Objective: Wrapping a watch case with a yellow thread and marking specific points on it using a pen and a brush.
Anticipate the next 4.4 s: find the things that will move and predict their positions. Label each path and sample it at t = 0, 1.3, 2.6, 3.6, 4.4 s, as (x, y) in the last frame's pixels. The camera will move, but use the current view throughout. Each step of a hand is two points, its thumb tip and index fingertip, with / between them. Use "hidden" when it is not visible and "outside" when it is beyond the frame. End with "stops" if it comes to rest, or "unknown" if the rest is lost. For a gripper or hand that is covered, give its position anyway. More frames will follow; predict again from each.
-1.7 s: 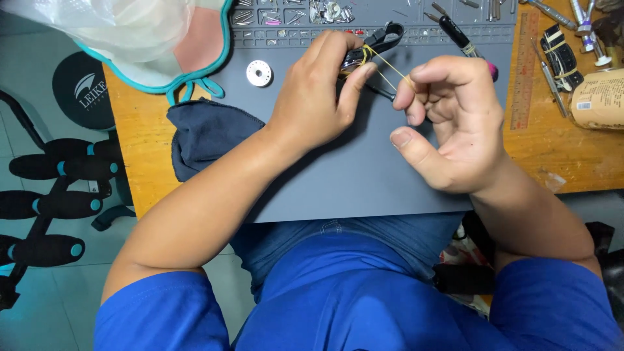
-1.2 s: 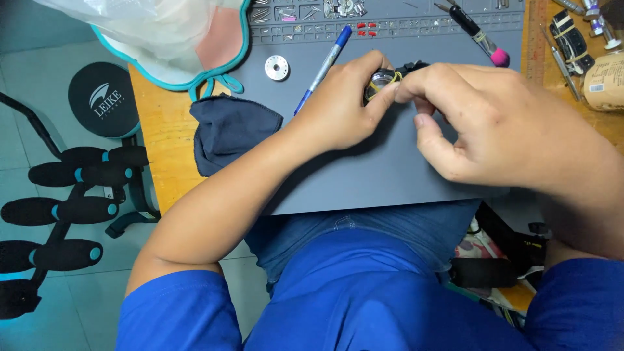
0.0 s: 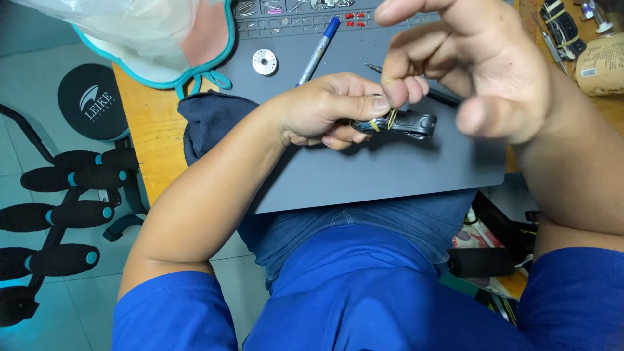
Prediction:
black wristwatch: (390, 123) (370, 116) (385, 68) (376, 64) (379, 53)
yellow rubber band: (388, 119) (351, 108) (379, 64) (381, 56) (379, 56)
left hand: (386, 105)/(376, 122) (359, 94)/(394, 114) (392, 72)/(395, 62) (384, 63)/(382, 59) (379, 56)/(375, 41)
right hand: (470, 118)/(384, 19) (461, 165)/(405, 1) (469, 75)/outside (468, 75)/outside (399, 126)/(403, 107)

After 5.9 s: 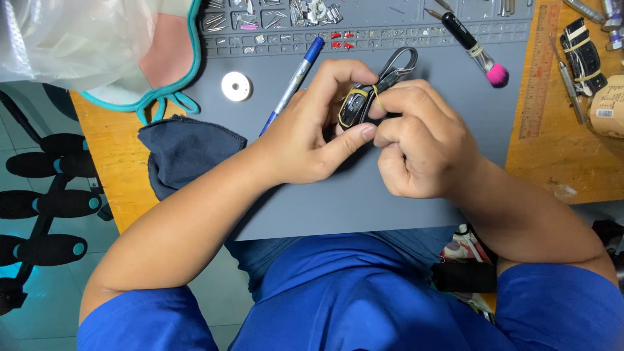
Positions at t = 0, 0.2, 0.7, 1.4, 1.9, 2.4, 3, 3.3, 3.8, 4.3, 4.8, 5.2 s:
black wristwatch: (371, 93) (370, 94) (368, 83) (361, 79) (348, 62) (362, 83) (357, 127) (375, 143) (373, 121) (363, 120) (354, 114) (358, 127)
yellow rubber band: (365, 95) (366, 95) (370, 80) (362, 80) (354, 98) (349, 129) (349, 132) (359, 139) (360, 117) (351, 117) (342, 112) (346, 122)
left hand: (372, 130)/(369, 82) (373, 127)/(369, 86) (369, 116)/(364, 75) (361, 111)/(372, 50) (341, 82)/(358, 71) (352, 103)/(373, 91) (353, 155)/(382, 126) (373, 157)/(394, 120) (375, 133)/(371, 102) (357, 133)/(363, 102) (340, 128)/(352, 102) (340, 139)/(354, 106)
right hand: (398, 128)/(387, 135) (396, 126)/(382, 130) (399, 129)/(369, 118) (390, 137)/(371, 125) (377, 145)/(349, 133) (350, 184)/(341, 186) (423, 160)/(423, 142) (470, 118)/(430, 54) (464, 128)/(437, 23) (448, 125)/(418, 36) (442, 122)/(410, 36) (426, 141)/(424, 32)

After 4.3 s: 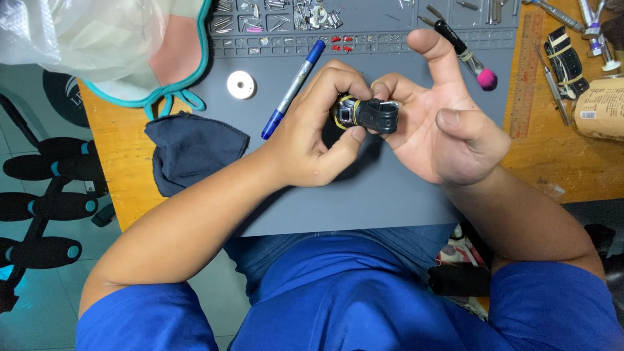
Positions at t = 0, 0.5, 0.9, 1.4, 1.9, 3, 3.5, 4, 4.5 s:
black wristwatch: (365, 113) (356, 109) (360, 121) (366, 118) (364, 118) (358, 140) (348, 117) (351, 135) (353, 132)
yellow rubber band: (353, 111) (345, 107) (348, 117) (357, 114) (357, 116) (352, 135) (346, 116) (350, 135) (351, 132)
left hand: (359, 125)/(365, 96) (343, 123)/(354, 97) (342, 133)/(356, 101) (371, 127)/(370, 103) (370, 129)/(375, 116) (366, 152)/(365, 142) (361, 126)/(355, 117) (363, 143)/(359, 130) (365, 135)/(361, 127)
right hand: (442, 118)/(414, 39) (437, 116)/(407, 39) (423, 134)/(420, 35) (425, 131)/(430, 27) (413, 130)/(422, 40) (407, 127)/(407, 68) (396, 134)/(437, 37) (395, 159)/(421, 103) (386, 150)/(394, 126)

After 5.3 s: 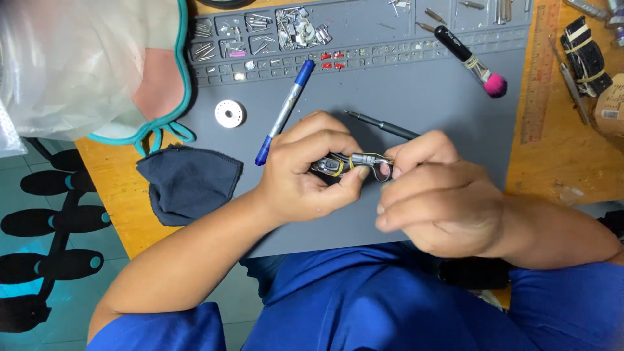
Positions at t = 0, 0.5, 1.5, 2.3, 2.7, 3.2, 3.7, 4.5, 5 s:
black wristwatch: (351, 163) (352, 155) (347, 147) (354, 143) (370, 142) (369, 136) (374, 128) (382, 135) (385, 127)
yellow rubber band: (351, 162) (351, 153) (350, 143) (353, 140) (379, 135) (372, 140) (370, 139) (378, 141) (373, 133)
left hand: (365, 163)/(358, 155) (364, 153)/(355, 147) (357, 143)/(351, 136) (363, 139)/(354, 132) (364, 145)/(357, 135) (361, 140)/(352, 131) (367, 140)/(367, 112) (368, 151)/(372, 126) (365, 156)/(384, 134)
right hand: (379, 207)/(380, 223) (442, 179)/(468, 167) (468, 201)/(472, 161) (413, 266)/(421, 244) (416, 262)/(410, 242) (378, 259)/(363, 246) (372, 237)/(361, 228) (367, 235)/(367, 219) (351, 219)/(362, 206)

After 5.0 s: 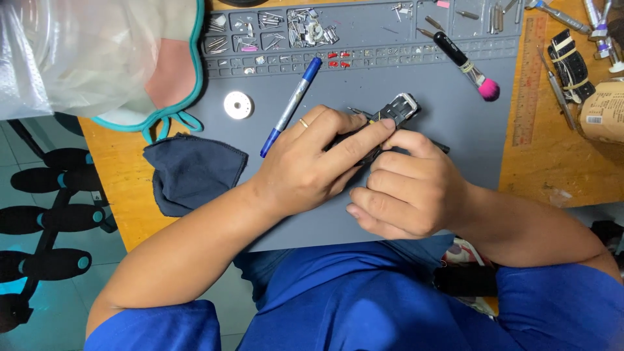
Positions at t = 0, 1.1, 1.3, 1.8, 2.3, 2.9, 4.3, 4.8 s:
black wristwatch: (386, 117) (377, 138) (365, 109) (360, 102) (359, 107) (351, 106) (360, 150) (356, 164)
yellow rubber band: (374, 123) (377, 139) (361, 112) (357, 105) (356, 110) (344, 117) (343, 154) (340, 169)
left hand: (366, 145)/(385, 123) (373, 163)/(369, 126) (367, 137)/(358, 97) (361, 128)/(354, 94) (362, 131)/(352, 93) (338, 103)/(349, 109) (371, 165)/(354, 145) (363, 178)/(343, 159)
right hand: (353, 203)/(362, 193) (391, 203)/(394, 204) (418, 163)/(416, 173) (375, 141)/(378, 102) (377, 148)/(374, 115) (384, 132)/(393, 97) (385, 147)/(386, 129) (380, 163)/(377, 139)

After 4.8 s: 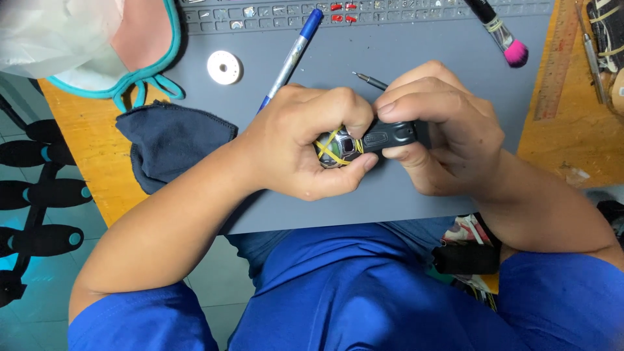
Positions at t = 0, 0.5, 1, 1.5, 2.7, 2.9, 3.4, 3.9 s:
black wristwatch: (365, 141) (363, 149) (391, 85) (380, 70) (383, 64) (379, 67) stops
yellow rubber band: (345, 147) (343, 156) (370, 83) (375, 67) (378, 61) (374, 62) (380, 66) (379, 64)
left hand: (372, 158)/(350, 135) (370, 160)/(348, 148) (379, 115)/(368, 39) (347, 60)/(379, 101) (368, 88)/(379, 49) (364, 83)/(350, 100) (365, 81)/(353, 108) (362, 80)/(358, 100)
right hand: (394, 141)/(391, 112) (393, 145)/(386, 117) (426, 102)/(440, 67) (408, 70)/(427, 12) (402, 71)/(411, 35) (387, 84)/(423, 18) (371, 95)/(411, 59) (387, 86)/(414, 50)

